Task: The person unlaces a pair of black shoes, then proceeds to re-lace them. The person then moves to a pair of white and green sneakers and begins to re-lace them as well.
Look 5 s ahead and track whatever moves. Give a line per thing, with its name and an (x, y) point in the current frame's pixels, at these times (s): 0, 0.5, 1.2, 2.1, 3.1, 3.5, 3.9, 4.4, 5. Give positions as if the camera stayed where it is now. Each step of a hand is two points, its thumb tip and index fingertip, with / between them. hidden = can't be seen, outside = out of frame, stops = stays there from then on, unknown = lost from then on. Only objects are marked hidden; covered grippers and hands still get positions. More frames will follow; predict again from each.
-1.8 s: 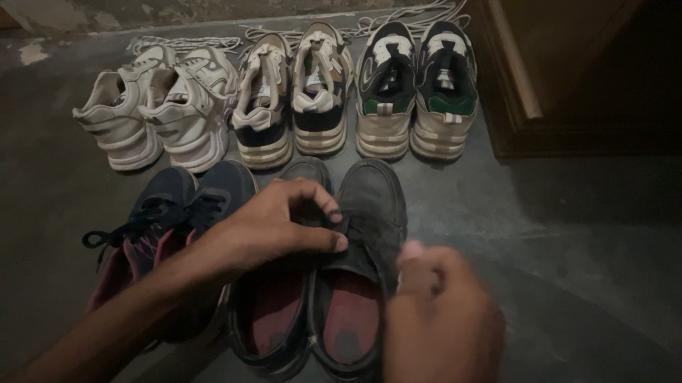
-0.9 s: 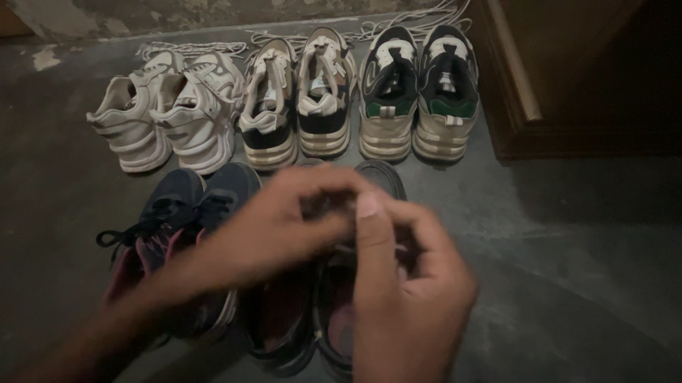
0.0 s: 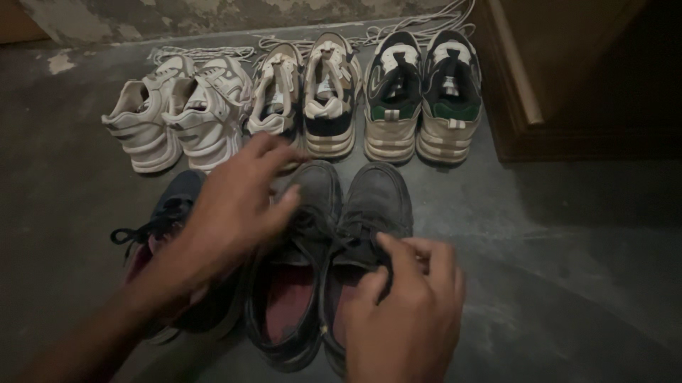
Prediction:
black shoelace: (360, 236) (373, 238) (383, 244) (388, 241) (388, 206) (384, 240) (377, 238) (376, 238) (368, 238)
left hand: (293, 195)/(300, 164) (351, 252)/(353, 236) (372, 253)/(365, 240) (377, 254)/(375, 239) (375, 177)/(370, 189) (339, 255)/(342, 232) (324, 230)/(322, 222) (319, 230)/(315, 222) (323, 221)/(314, 228)
right hand: (380, 278)/(386, 233) (374, 261)/(394, 246) (395, 247)/(396, 249) (402, 242)/(398, 243) (387, 229)/(389, 231) (511, 245)/(482, 238) (459, 237)/(460, 222) (451, 247)/(470, 217) (396, 248)/(398, 244)

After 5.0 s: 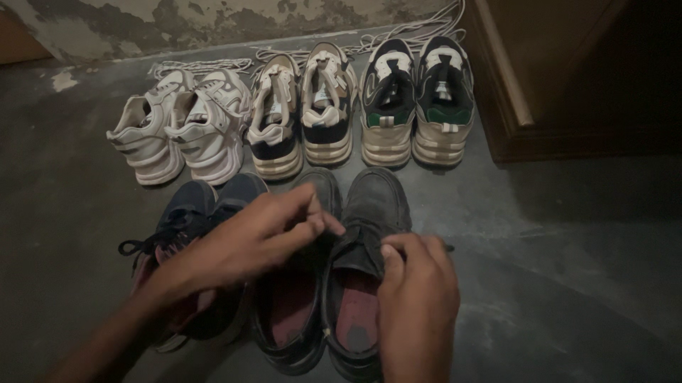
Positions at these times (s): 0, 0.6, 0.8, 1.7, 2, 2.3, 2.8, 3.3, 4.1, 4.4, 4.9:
black shoelace: (362, 238) (363, 240) (364, 240) (371, 236) (368, 216) (374, 192) (368, 187) (371, 222) (368, 231) (368, 227) (362, 236)
left hand: (317, 222)/(309, 230) (313, 254)/(303, 249) (308, 259)/(296, 251) (306, 210)/(306, 221) (352, 226)/(326, 229) (357, 180)/(335, 193) (352, 141)/(352, 156) (365, 207)/(364, 225) (356, 194)/(363, 198) (301, 179)/(317, 180) (340, 253)/(338, 210)
right hand: (390, 248)/(392, 243) (404, 251)/(405, 263) (406, 248)/(401, 263) (466, 234)/(452, 280) (392, 178)/(378, 195) (454, 168)/(458, 158) (362, 240)/(382, 204) (375, 235)/(392, 223) (433, 238)/(448, 222) (482, 250)/(489, 231) (385, 258)/(401, 241)

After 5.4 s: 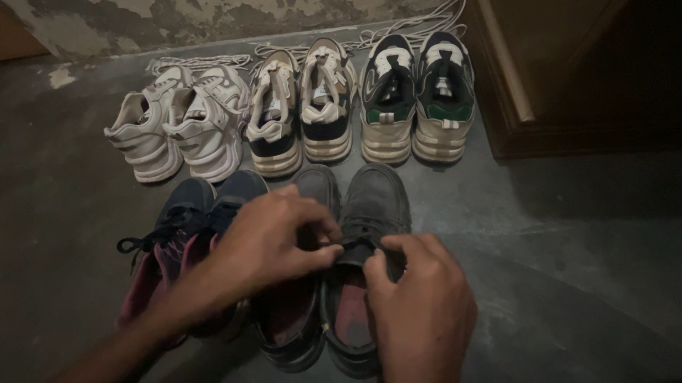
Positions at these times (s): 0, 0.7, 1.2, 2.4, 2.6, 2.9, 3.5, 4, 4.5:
black shoelace: (360, 242) (361, 239) hidden (353, 233) (357, 230) (358, 227) (364, 232) (364, 237) (368, 229)
left hand: (337, 256)/(330, 238) (338, 234)/(330, 228) (346, 253)/(357, 230) (340, 241)/(342, 233) (349, 235)/(350, 240) (347, 230)/(351, 236) (329, 230)/(324, 223) (312, 230)/(310, 220) (328, 223)/(334, 207)
right hand: (377, 263)/(391, 252) (390, 244)/(395, 238) (343, 234)/(341, 230) (355, 237)/(368, 229) (365, 234)/(368, 220) (365, 237)/(368, 226) (399, 244)/(398, 237) (409, 261)/(411, 254) (406, 240)/(409, 236)

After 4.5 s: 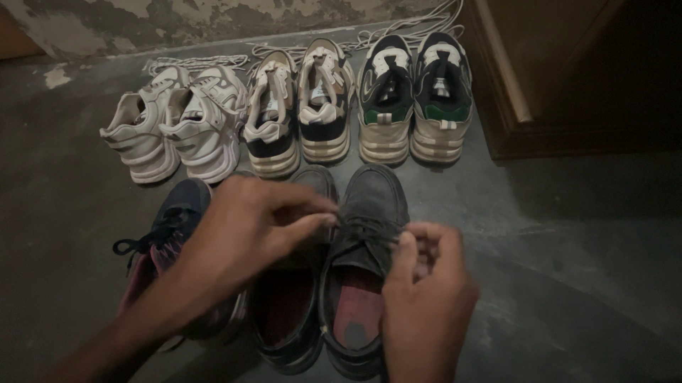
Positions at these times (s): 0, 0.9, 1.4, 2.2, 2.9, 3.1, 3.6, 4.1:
black shoelace: (367, 231) (375, 214) (369, 220) (367, 227) (352, 228) (357, 231) stops
left hand: (326, 225)/(332, 209) (365, 222)/(373, 230) (371, 226)/(384, 202) (347, 222)/(363, 210) (343, 205)/(334, 203) (339, 205)/(330, 188) (353, 224)/(351, 224) (342, 225)/(325, 222)
right hand: (405, 242)/(408, 238) (391, 225)/(388, 221) (375, 244)/(373, 227) (371, 238)/(383, 227) (365, 242)/(377, 234) (373, 252)/(385, 248) (376, 248)/(384, 245) (377, 256)/(385, 255)

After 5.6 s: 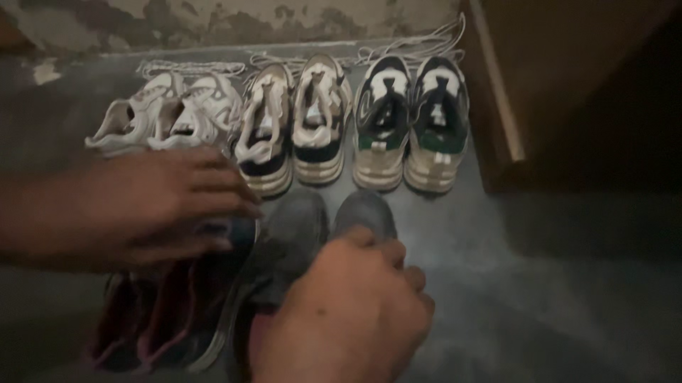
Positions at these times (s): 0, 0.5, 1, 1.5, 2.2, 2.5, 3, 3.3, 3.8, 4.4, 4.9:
white shoelace: (418, 45) (418, 45) (418, 45) (421, 15) (419, 22) (414, 2) outside outside outside outside outside
left hand: (290, 275)/(312, 248) (379, 268)/(377, 259) (236, 189)/(246, 176) (390, 85)/(382, 83) (391, 81)/(387, 78) (381, 65)/(376, 55) (369, 29)/(363, 26) outside/(375, 2) outside (113, 10)/(121, 4) outside
right hand: (352, 262)/(360, 256) (354, 216)/(356, 218) (368, 169)/(386, 178) (374, 127)/(386, 116) (376, 117)/(386, 108) (370, 107)/(378, 103) (377, 63)/(384, 58) (370, 22)/(378, 2) outside outside outside

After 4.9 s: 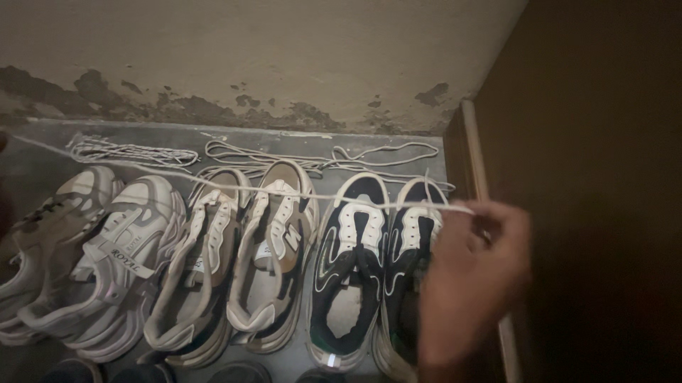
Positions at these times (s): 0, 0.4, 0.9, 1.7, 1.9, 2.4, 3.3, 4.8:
white shoelace: (266, 190) (227, 212) (191, 278) (253, 271) (257, 272) (255, 276) (260, 277) (261, 276)
left hand: (2, 123)/(8, 108) (7, 108)/(18, 91) (160, 160)/(175, 153) (415, 269)/(425, 261) (396, 263)/(390, 243) (394, 250)/(401, 251) (395, 250)/(396, 240) (400, 258)/(394, 253)
right hand: (457, 205)/(468, 206) (280, 181)/(254, 180) (238, 268)/(234, 227) (435, 282)/(430, 269) (442, 294)/(451, 278) (399, 274)/(401, 256) (404, 265)/(422, 260) (418, 267)/(420, 260)

